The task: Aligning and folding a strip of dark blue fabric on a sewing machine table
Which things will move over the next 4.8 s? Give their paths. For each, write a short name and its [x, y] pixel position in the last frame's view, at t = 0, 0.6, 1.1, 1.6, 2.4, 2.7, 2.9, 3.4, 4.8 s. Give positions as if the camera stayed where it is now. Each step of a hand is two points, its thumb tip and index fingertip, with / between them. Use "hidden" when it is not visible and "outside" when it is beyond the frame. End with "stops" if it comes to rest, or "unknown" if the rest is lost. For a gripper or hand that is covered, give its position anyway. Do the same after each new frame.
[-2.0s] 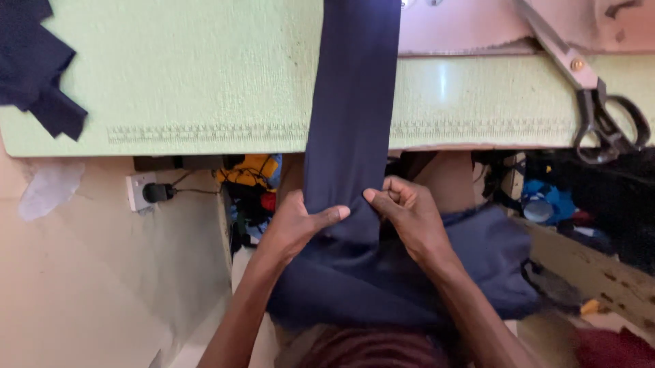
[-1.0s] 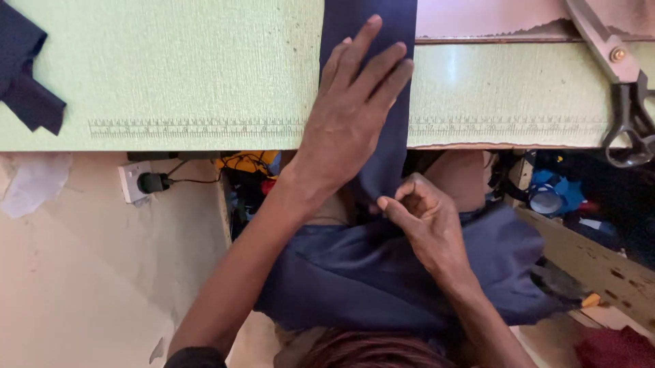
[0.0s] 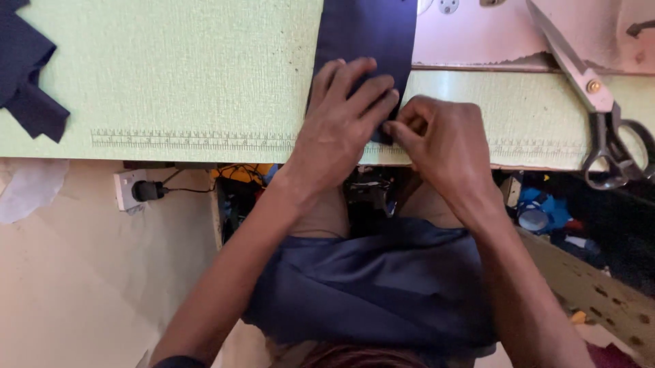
dark blue fabric strip: [366, 36] outside hidden hidden hidden hidden hidden hidden hidden
pile of dark blue fabric pieces: [374, 291] [374, 291] [374, 291] [390, 281] [382, 294] [378, 301] [374, 305] [372, 305] [383, 347]
left hand: [387, 111]/[391, 91] [398, 38]/[404, 18] [268, 219]/[282, 210] [259, 295]/[253, 282] [272, 276]/[266, 267] [263, 274]/[262, 273] [254, 276]/[254, 269] [275, 277]/[275, 271] [270, 309]/[261, 280]
right hand: [390, 122]/[401, 132] [428, 62]/[413, 33] [374, 264]/[363, 258] [262, 282]/[258, 277] [272, 342]/[261, 344] [263, 355]/[262, 354] [267, 352]/[262, 356] [278, 344]/[259, 334] [278, 313]/[280, 301]

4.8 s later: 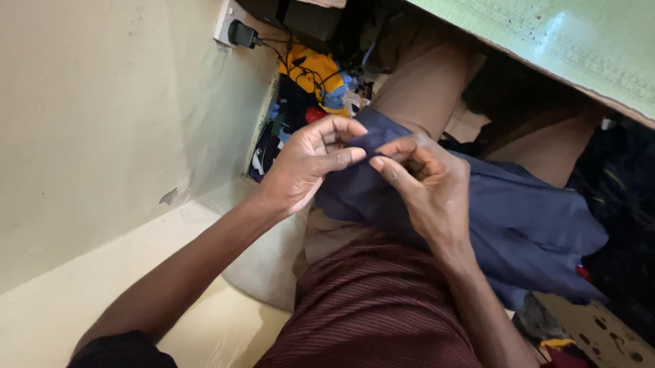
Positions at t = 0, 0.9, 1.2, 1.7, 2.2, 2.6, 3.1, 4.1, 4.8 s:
dark blue fabric strip: [377, 179] [369, 185] [370, 186] [371, 189] [377, 198] [383, 201] [416, 214] [398, 193] [415, 204]
left hand: [362, 155]/[360, 129] [361, 166]/[364, 143] [359, 164]/[362, 146] [359, 154]/[365, 149] [376, 171]/[377, 155] [367, 174]/[375, 170] [354, 157]/[354, 151] [385, 174]/[395, 153] [415, 187]/[424, 162]
right hand: [375, 158]/[383, 148] [369, 160]/[379, 152] [367, 161]/[376, 155] [366, 161]/[377, 150] [371, 164]/[381, 157] [369, 187]/[379, 166] [468, 248]/[477, 252] [391, 165]/[396, 163] [423, 180]/[413, 183]

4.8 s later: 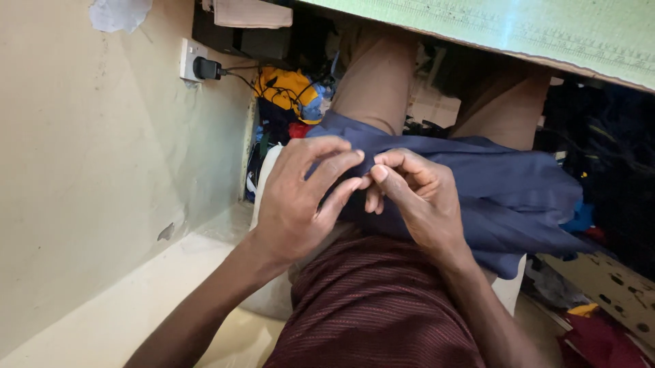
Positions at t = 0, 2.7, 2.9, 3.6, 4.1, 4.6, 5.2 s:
dark blue fabric strip: [368, 192] [407, 58] [442, 76] [446, 59] [441, 48] [459, 12] [452, 29]
left hand: [361, 176]/[362, 151] outside unknown
right hand: [376, 169]/[368, 173] [438, 174]/[438, 172] [413, 180]/[426, 200] [413, 169]/[428, 186] [408, 158]/[431, 174] [440, 105]/[442, 116] [436, 135]/[441, 136]

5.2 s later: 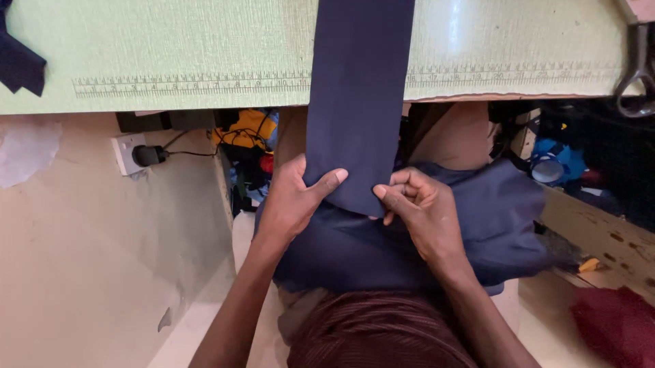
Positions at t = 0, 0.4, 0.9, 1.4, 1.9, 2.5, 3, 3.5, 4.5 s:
dark blue fabric strip: [358, 87] [369, 32] outside outside outside hidden hidden hidden hidden
pile of dark blue fabric pieces: [399, 245] [399, 245] [399, 245] [399, 245] [399, 245] [399, 245] [382, 252] [394, 242] [387, 251]
left hand: [348, 166]/[338, 169] [389, 93]/[393, 53] [387, 74]/[400, 46] [382, 47]/[397, 27] outside [249, 216]/[260, 206] [248, 241]/[242, 224] [278, 242]/[271, 235] [284, 239]/[274, 232]
right hand: [378, 189]/[384, 187] [373, 191]/[388, 184] [379, 114]/[390, 94] [429, 27]/outside outside [327, 258]/[329, 259] [292, 241]/[291, 238] [303, 233]/[305, 226] [306, 278]/[295, 281]

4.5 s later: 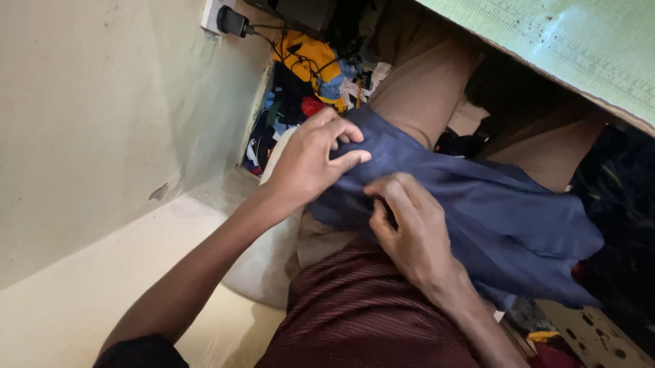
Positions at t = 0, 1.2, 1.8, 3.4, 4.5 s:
dark blue fabric strip: hidden [370, 207] [377, 202] [457, 275] [508, 75]
pile of dark blue fabric pieces: [455, 213] [476, 212] stops
left hand: [363, 155]/[357, 142] [369, 177]/[374, 170] [368, 176]/[369, 167] [392, 282]/[379, 268] outside
right hand: [373, 199]/[366, 194] [394, 195]/[385, 195] [395, 190]/[398, 184] [502, 280]/[514, 255] [468, 173]/[472, 197]

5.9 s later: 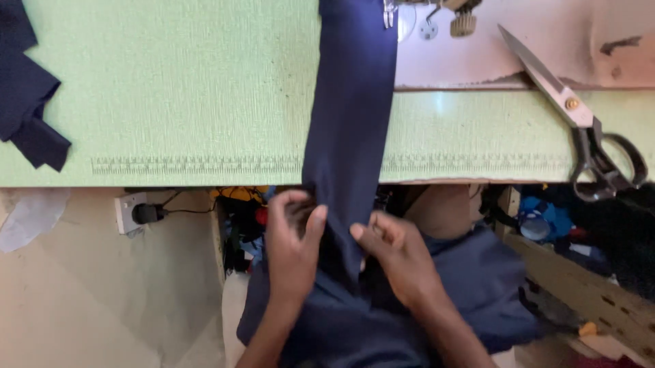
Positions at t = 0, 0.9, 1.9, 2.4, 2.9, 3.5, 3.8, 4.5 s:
dark blue fabric strip: [350, 138] [349, 133] [354, 29] hidden hidden hidden hidden hidden
pile of dark blue fabric pieces: [394, 307] [394, 307] [394, 307] [394, 307] [397, 286] [384, 297] [390, 292] [390, 292]
left hand: [320, 209]/[306, 199] [325, 208]/[312, 189] [375, 94]/[383, 74] unknown
right hand: [353, 228]/[374, 250] [360, 257]/[368, 259] [409, 87]/[391, 65] [389, 169]/[382, 160] [275, 292]/[279, 278] outside outside outside

